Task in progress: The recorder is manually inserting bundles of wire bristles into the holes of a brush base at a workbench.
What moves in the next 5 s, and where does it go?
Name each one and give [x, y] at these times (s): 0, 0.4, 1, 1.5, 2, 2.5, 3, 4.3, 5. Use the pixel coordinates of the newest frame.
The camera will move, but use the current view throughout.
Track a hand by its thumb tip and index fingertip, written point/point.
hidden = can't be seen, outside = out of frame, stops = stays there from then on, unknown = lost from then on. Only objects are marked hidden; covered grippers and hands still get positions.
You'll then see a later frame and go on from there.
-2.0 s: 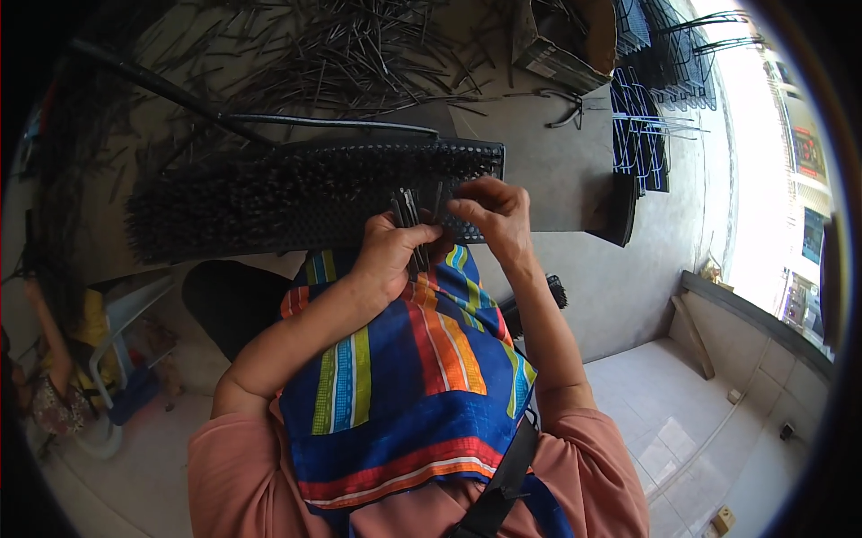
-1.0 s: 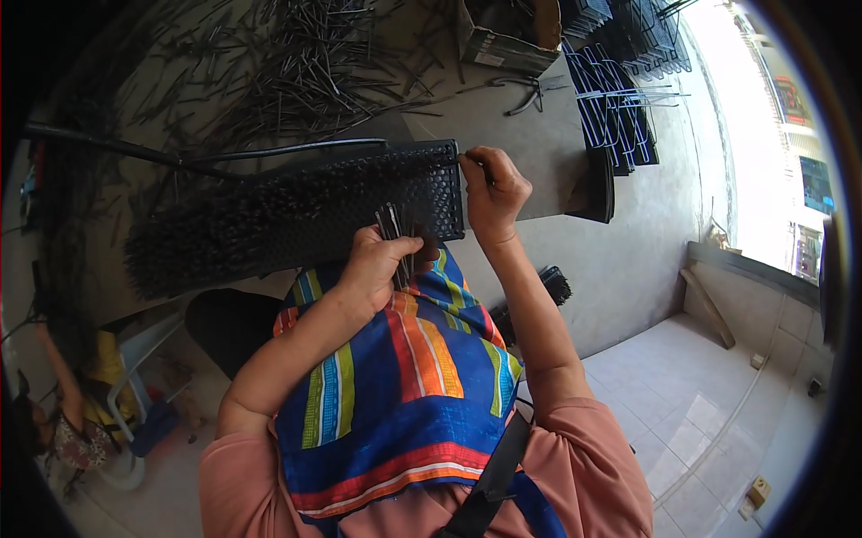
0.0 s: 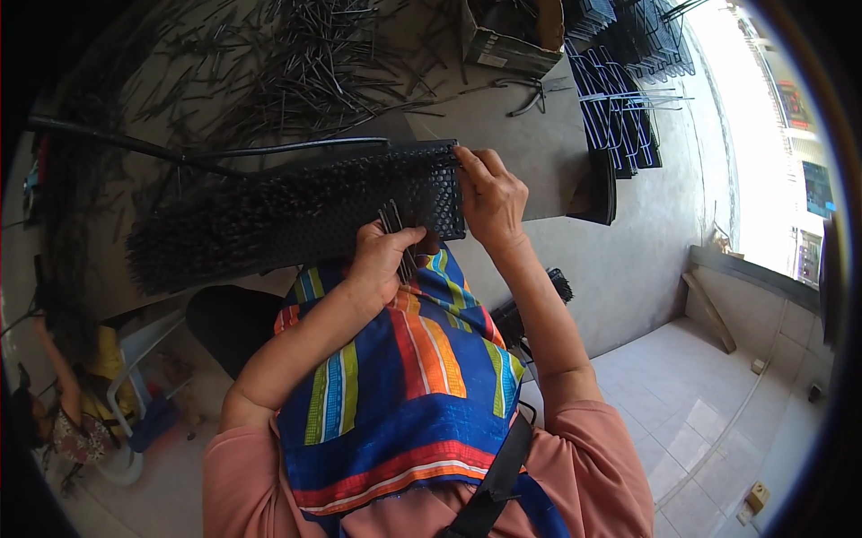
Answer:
small bundle of black wire bristles: [397, 235] [396, 240] [406, 239] [394, 275] [390, 248] [396, 234] [397, 239] [364, 241] [356, 261]
left hand: [422, 229]/[423, 222] [423, 235]/[422, 229] [436, 234]/[439, 227] [405, 284]/[416, 281] [401, 251]/[410, 247] [418, 236]/[421, 222] [415, 236]/[420, 230] [384, 235]/[390, 224] [369, 252]/[372, 240]
right hand: [463, 170]/[459, 152] [459, 170]/[460, 157] [435, 216]/[441, 219] [456, 171]/[460, 165] [442, 177]/[445, 167] [425, 217]/[429, 216] [471, 170]/[475, 166] [409, 194]/[411, 193] [383, 180]/[383, 171]

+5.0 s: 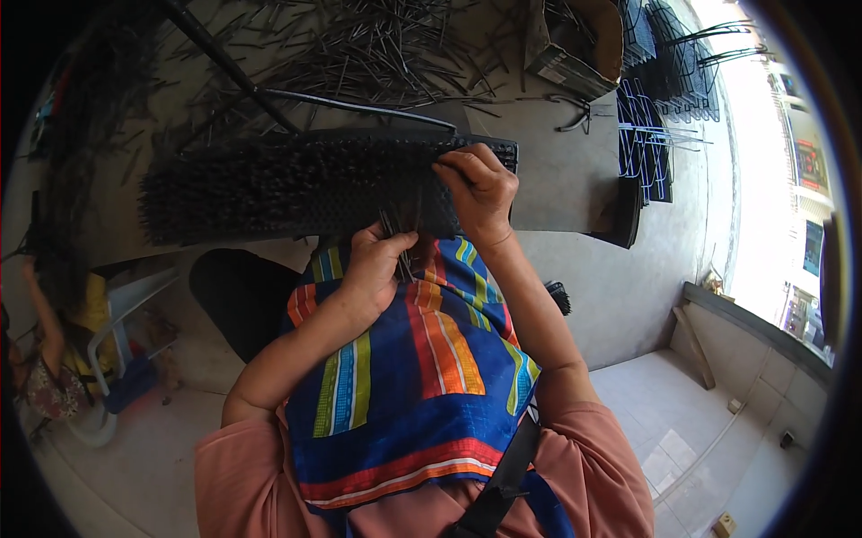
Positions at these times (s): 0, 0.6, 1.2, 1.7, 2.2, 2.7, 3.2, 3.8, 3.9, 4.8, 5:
small bundle of black wire bristles: [399, 242] [402, 241] [407, 224] [418, 227] [421, 227] [438, 235] [425, 233] [427, 232] [429, 230] [443, 238] [445, 240]
left hand: [413, 235]/[419, 223] [418, 234]/[422, 220] [421, 219]/[433, 218] [430, 223]/[437, 218] [433, 219]/[440, 216] [448, 226]/[459, 223] [433, 230]/[445, 219] [438, 225]/[445, 221] [442, 225]/[450, 222] [453, 234]/[465, 226] [454, 233]/[463, 225]
right hand: [444, 166]/[448, 157] [440, 168]/[441, 153] [477, 171]/[478, 168] [478, 167]/[481, 162] [470, 171]/[474, 163] [453, 211]/[456, 213] [493, 173]/[497, 168] [485, 179]/[489, 170] [478, 184]/[483, 176] [510, 181]/[516, 177] [507, 184]/[513, 177]

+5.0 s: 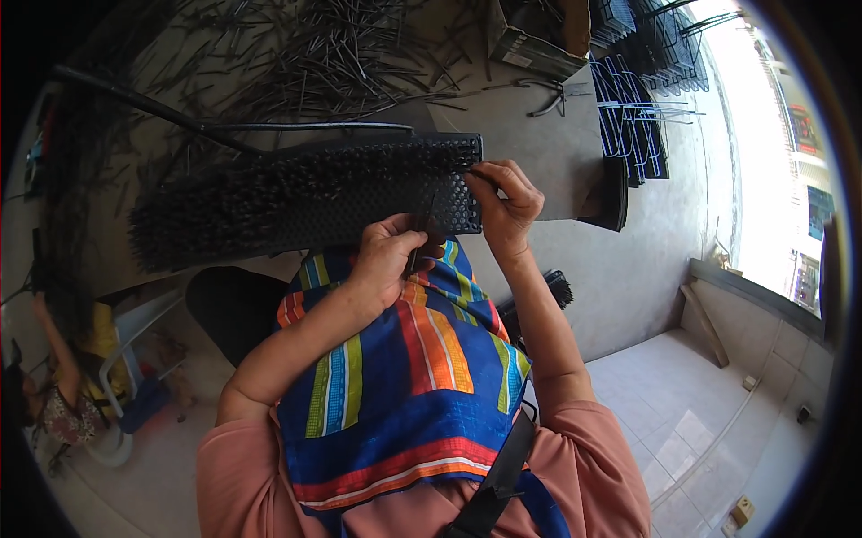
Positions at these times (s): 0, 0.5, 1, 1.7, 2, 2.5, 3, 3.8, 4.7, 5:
left hand: [424, 235]/[433, 225] [423, 232]/[429, 222] [440, 227]/[444, 223] [432, 227]/[439, 217] [434, 222]/[439, 214] [436, 220]/[444, 218] [402, 226]/[411, 221] unknown
right hand: [472, 179]/[477, 171] [466, 177]/[470, 171] [457, 207]/[459, 206] [480, 177]/[484, 168] [484, 174]/[488, 168] [506, 180]/[512, 177] [501, 173]/[504, 171] [487, 190]/[488, 186] [508, 188]/[504, 187] [442, 208]/[440, 205]

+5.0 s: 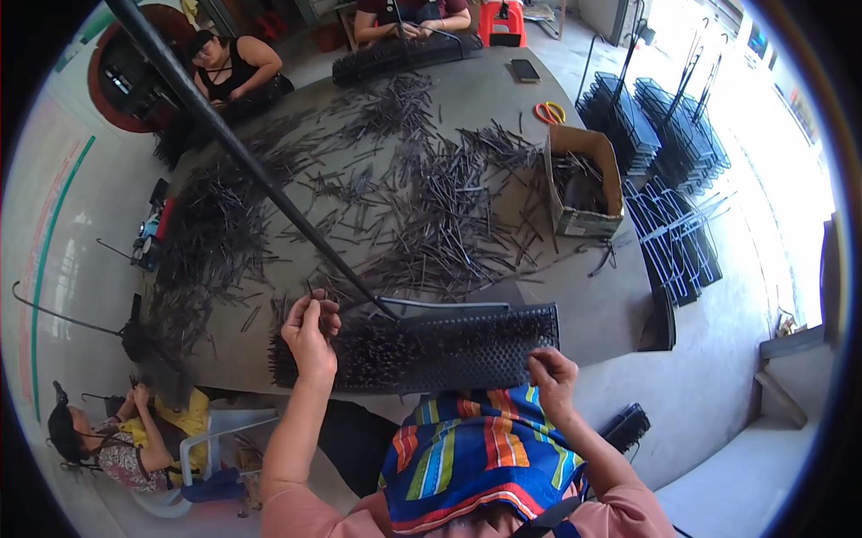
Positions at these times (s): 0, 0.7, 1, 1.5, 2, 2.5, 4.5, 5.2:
thick bundle of black wire bristles: hidden hidden hidden hidden hidden hidden [361, 207] [353, 226]
left hand: [318, 302]/[324, 297] [449, 391]/[458, 390] [442, 386]/[447, 381] [438, 387]/[443, 380] [328, 365]/[333, 354] [393, 204]/[360, 190] [375, 221]/[372, 216] [361, 243]/[352, 238]
right hand: [530, 361]/[529, 359] [457, 381]/[457, 381] [474, 374]/[474, 379] [473, 376]/[472, 381] [507, 351]/[506, 352] [504, 232]/[506, 235] [449, 234]/[450, 223] [409, 192]/[414, 182]

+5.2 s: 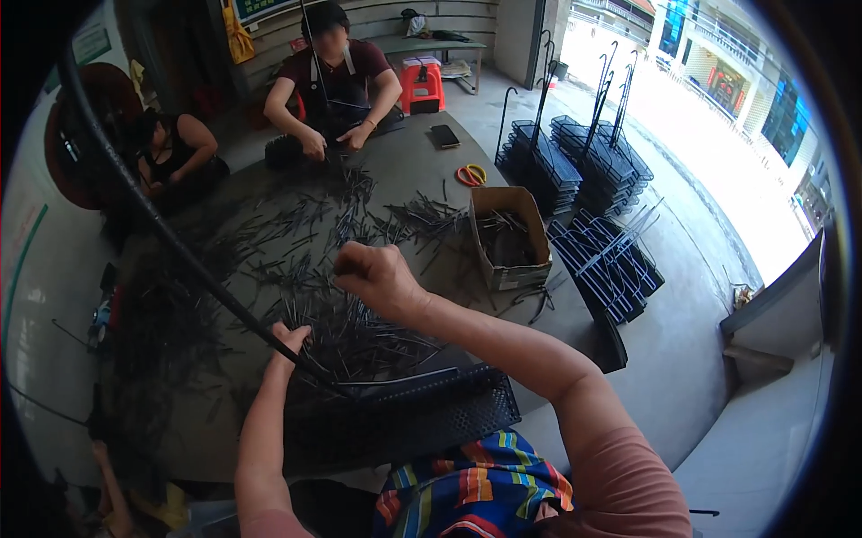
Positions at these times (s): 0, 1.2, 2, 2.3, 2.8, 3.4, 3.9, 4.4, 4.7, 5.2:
thick bundle of black wire bristles: [295, 313] [276, 317] [269, 314] [284, 306] [287, 303] [281, 311] [270, 301] [282, 307] [249, 324] [198, 417]
left hand: [305, 330]/[295, 325] [281, 298]/[281, 299] [274, 307]/[279, 309] [298, 301]/[301, 305] [287, 291]/[287, 293] [282, 301]/[281, 305] [292, 285]/[290, 287] [282, 294]/[287, 294] [251, 310]/[255, 313] [207, 411]/[201, 410]
right hand: [345, 282]/[349, 271] [327, 288]/[330, 288] [366, 312]/[367, 311] [341, 299]/[344, 295] [332, 306]/[323, 302] [348, 307]/[349, 308] [318, 290]/[316, 292] [325, 309]/[328, 311] [358, 322]/[362, 320] [433, 326]/[434, 323]

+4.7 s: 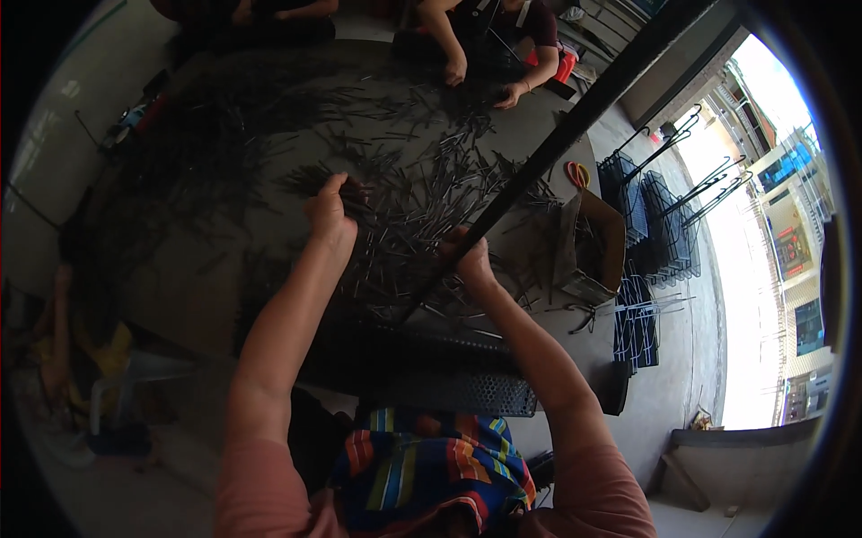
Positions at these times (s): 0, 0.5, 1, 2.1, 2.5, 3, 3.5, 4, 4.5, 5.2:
thick bundle of black wire bristles: [330, 186] [201, 259] [191, 311] [433, 421] [439, 425] [429, 412] [446, 427] [439, 413] [442, 416] [460, 436]
left hand: [341, 173]/[343, 178] [215, 257]/[208, 254] [182, 290]/[188, 289] [448, 425]/[450, 417] [456, 427]/[459, 415] [447, 415]/[447, 408] [458, 448]/[460, 441] [455, 427]/[455, 424] [457, 431]/[458, 428] [467, 451]/[474, 432]
right hand: [443, 246]/[446, 245] [533, 293]/[536, 291] [521, 388]/[524, 383] [485, 380]/[489, 372] [465, 413]/[466, 411] [495, 395]/[493, 394] [515, 370]/[514, 366] [503, 368]/[506, 363] [500, 367]/[500, 358] [471, 407]/[441, 395]

